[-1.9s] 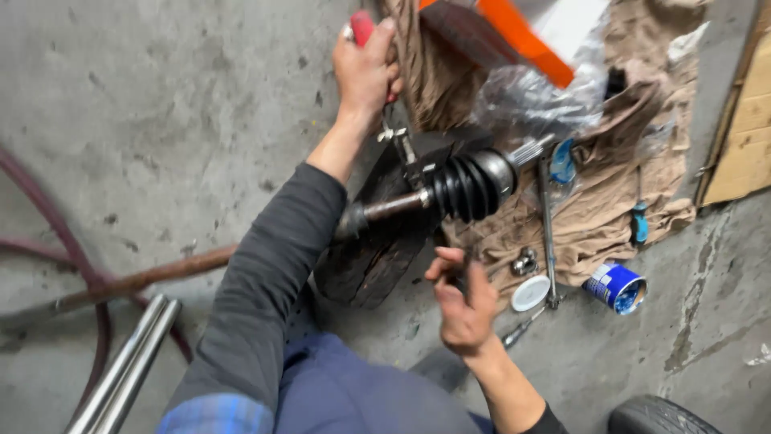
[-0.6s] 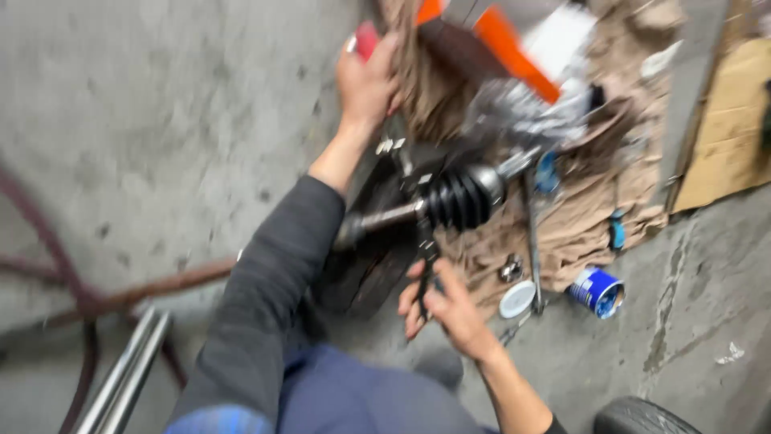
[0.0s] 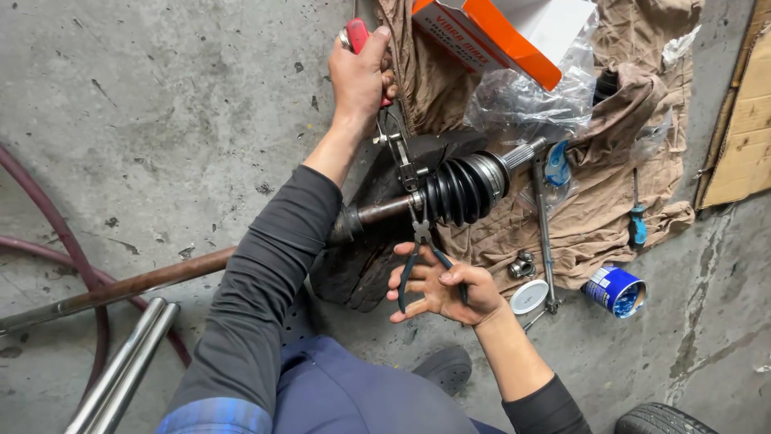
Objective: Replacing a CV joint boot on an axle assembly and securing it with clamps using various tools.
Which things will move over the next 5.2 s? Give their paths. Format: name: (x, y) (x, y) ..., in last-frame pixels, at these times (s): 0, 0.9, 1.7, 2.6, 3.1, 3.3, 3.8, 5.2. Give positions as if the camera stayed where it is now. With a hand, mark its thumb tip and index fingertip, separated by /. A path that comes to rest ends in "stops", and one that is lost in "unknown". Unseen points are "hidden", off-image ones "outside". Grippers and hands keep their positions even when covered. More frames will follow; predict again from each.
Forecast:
dark-handled cutting pliers: (424, 253) (427, 257) (432, 253) (427, 254) (425, 248) (458, 247) (436, 236) (414, 240)
right hand: (449, 280)/(398, 250) (447, 255)/(443, 279) (447, 256)/(428, 273) (445, 252)/(410, 268) (436, 261)/(430, 287) (461, 273)/(446, 295) (449, 260)/(434, 276) (411, 271)/(410, 269)

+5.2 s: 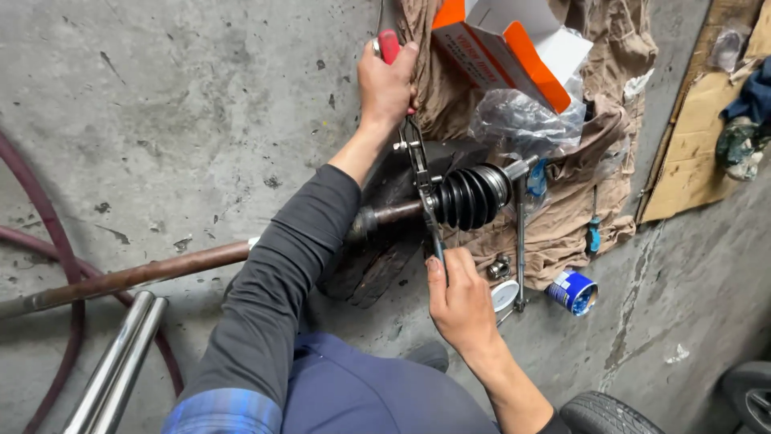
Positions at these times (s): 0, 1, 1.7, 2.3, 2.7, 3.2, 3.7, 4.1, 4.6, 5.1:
red-handled band clamp tool: (408, 124) (414, 112) (402, 113) (415, 113) (413, 108) (446, 97) (512, 177) (501, 301) (424, 267) (400, 253)
dark-handled cutting pliers: (434, 235) (456, 245) (450, 239) (454, 242) (490, 254) (447, 219) (442, 217) (445, 222) (449, 228) (461, 235)
axle shaft with CV joint and black boot: (364, 222) (364, 222) (364, 222) (364, 222) (364, 222) (366, 202) (311, 249) (341, 218) stops
left hand: (412, 39)/(398, 52) (411, 38)/(396, 40) (414, 23)/(401, 27) (422, 34)/(406, 46) (440, 7)/(422, 7) outside (562, 155)/(540, 157) (531, 303)/(518, 315) (438, 324)/(440, 325) (408, 317)/(417, 314)
right hand: (431, 264)/(429, 263) (452, 278)/(443, 281) (456, 263)/(439, 282) (451, 264)/(440, 278) (480, 269)/(465, 263) (451, 240)/(435, 252) (448, 229)/(430, 245) (440, 229)/(424, 227) (451, 233)/(438, 226) (472, 246)/(464, 239)

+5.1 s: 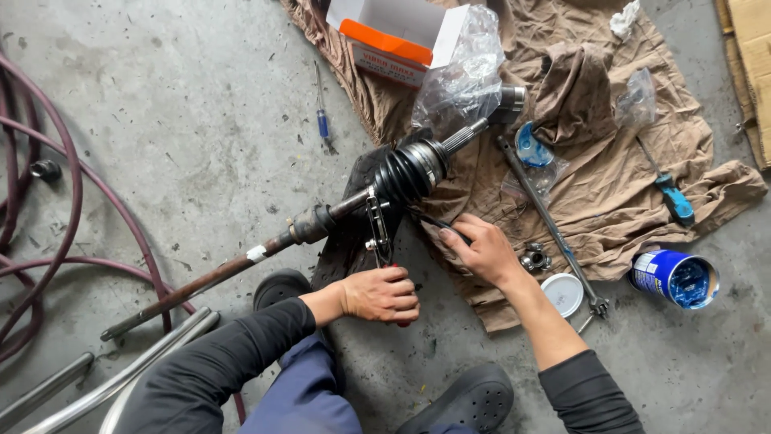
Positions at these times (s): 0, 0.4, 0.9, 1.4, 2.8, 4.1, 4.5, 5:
red-handled band clamp tool: (383, 251) (383, 249) (387, 245) (387, 245) (379, 260) (391, 250) (396, 253) (404, 266)
dark-handled cutting pliers: (438, 224) (456, 197) (471, 233) (471, 228) (470, 236) (471, 232) (467, 235) (463, 239)
small dark blue screwdriver: (322, 112) (322, 112) (322, 112) (322, 112) (322, 112) (322, 112) (322, 112) (340, 128)
left hand: (405, 313)/(412, 308) (405, 303)/(413, 297) (409, 295)/(409, 287) (411, 296)/(411, 288) (403, 292)/(400, 282) (410, 292)/(406, 280) (411, 295)/(408, 284) (408, 298)/(410, 278)
right hand: (448, 231)/(451, 229) (452, 200)/(455, 207) (466, 241)/(482, 232) (465, 240)/(483, 232) (462, 242)/(478, 239) (467, 244)/(480, 233) (339, 149)/(342, 138) (329, 134)/(323, 116)

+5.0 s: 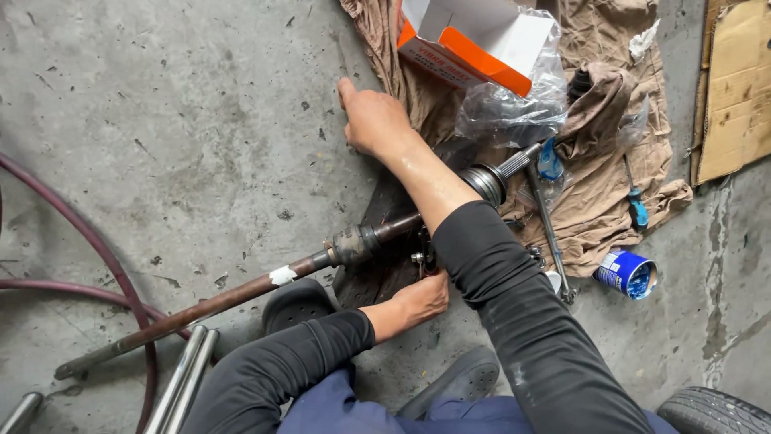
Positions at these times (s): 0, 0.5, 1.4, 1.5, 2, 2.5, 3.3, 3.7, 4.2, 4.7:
red-handled band clamp tool: (425, 263) (422, 254) (426, 252) (427, 253) (426, 253) (427, 254) (421, 255) (433, 268) (445, 291) (445, 291)
small dark blue screwdriver: (408, 130) (484, 178) (442, 181) (441, 177) (442, 209) (453, 215) (473, 260) (523, 281) (511, 272) (500, 264)
axle shaft with CV joint and black boot: (351, 245) (351, 245) (351, 245) (351, 245) (351, 245) (351, 245) (351, 245) (351, 245) (351, 245) (337, 222)
left hand: (434, 295)/(432, 275) (430, 293)/(423, 280) (432, 294)/(425, 281) (432, 294)/(424, 281) (432, 294)/(423, 282) (433, 293)/(422, 283) (431, 293)/(425, 280) (456, 312)/(454, 303) (470, 312)/(485, 306) (423, 193)/(410, 166)
right hand: (358, 121)/(348, 97) (497, 156)/(480, 167) (430, 188)/(441, 185) (428, 181)/(446, 181) (431, 221)/(439, 209) (434, 222)/(439, 226) (491, 287)/(489, 300) (498, 314)/(504, 300) (485, 289)/(483, 271) (457, 187)/(449, 159)

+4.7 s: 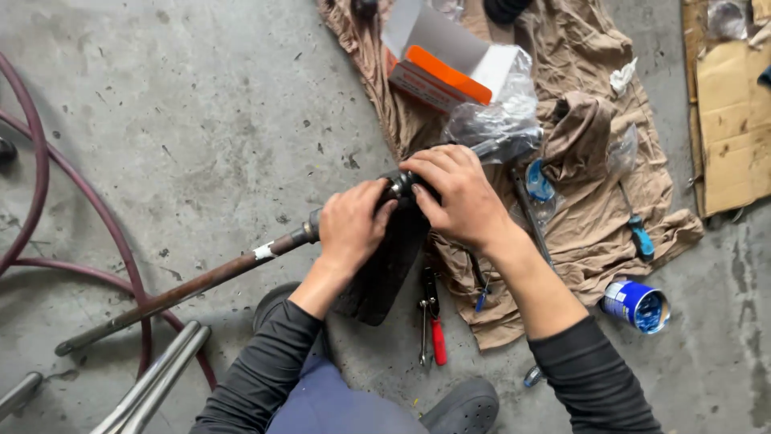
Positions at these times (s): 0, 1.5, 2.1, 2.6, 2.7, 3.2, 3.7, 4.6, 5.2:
axle shaft with CV joint and black boot: (316, 225) (339, 229) (338, 222) (324, 225) (323, 224) (322, 233) (323, 229) (321, 235) (326, 225)
left hand: (394, 203)/(383, 179) (389, 197)/(379, 191) (398, 205)/(386, 192) (397, 206)/(384, 189) (396, 206)/(385, 189) (395, 208)/(384, 194) (390, 208)/(383, 198) (390, 208)/(384, 198) (389, 203)/(389, 193)
right hand: (417, 193)/(408, 166) (411, 209)/(411, 187) (413, 210)/(413, 189) (415, 208)/(414, 189) (415, 208)/(414, 190) (422, 214)/(416, 194) (473, 234)/(475, 226) (466, 269)/(466, 259) (486, 266)/(497, 250)

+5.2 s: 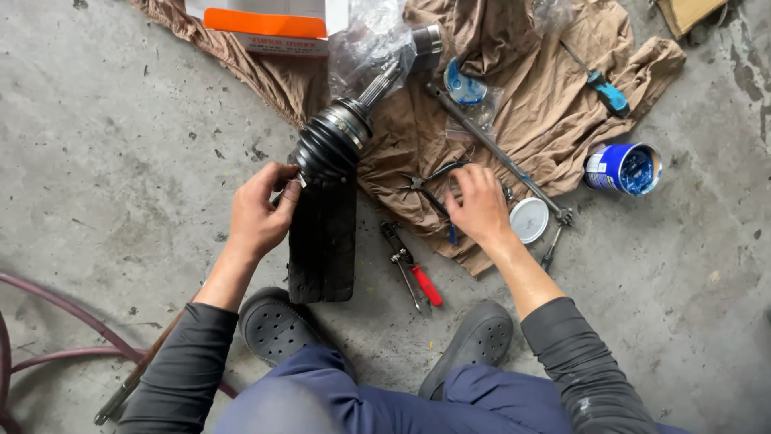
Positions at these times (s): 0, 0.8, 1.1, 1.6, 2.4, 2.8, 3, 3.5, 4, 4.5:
dark-handled cutting pliers: (431, 189) (428, 178) (352, 234) (384, 229) (335, 196) (298, 195) (283, 198) (256, 202) (250, 204) (233, 207)
axle shaft with CV joint and black boot: (247, 231) (240, 236) (244, 234) (245, 234) (241, 246) stops
left hand: (297, 182)/(294, 171) (304, 179)/(291, 171) (308, 179)/(295, 166) (307, 178)/(294, 159) (298, 201)/(302, 181) (303, 196)/(302, 185) (302, 196)/(301, 185) (310, 209)/(302, 190) stops
right hand: (449, 194)/(456, 173) (427, 181)/(447, 179) (372, 218)/(381, 233) (414, 250)/(390, 243) (403, 209)/(365, 192) (374, 205)/(350, 190) (353, 210)/(345, 189) (330, 197)/(346, 185) (322, 190)/(342, 183) (317, 187)/(342, 174)

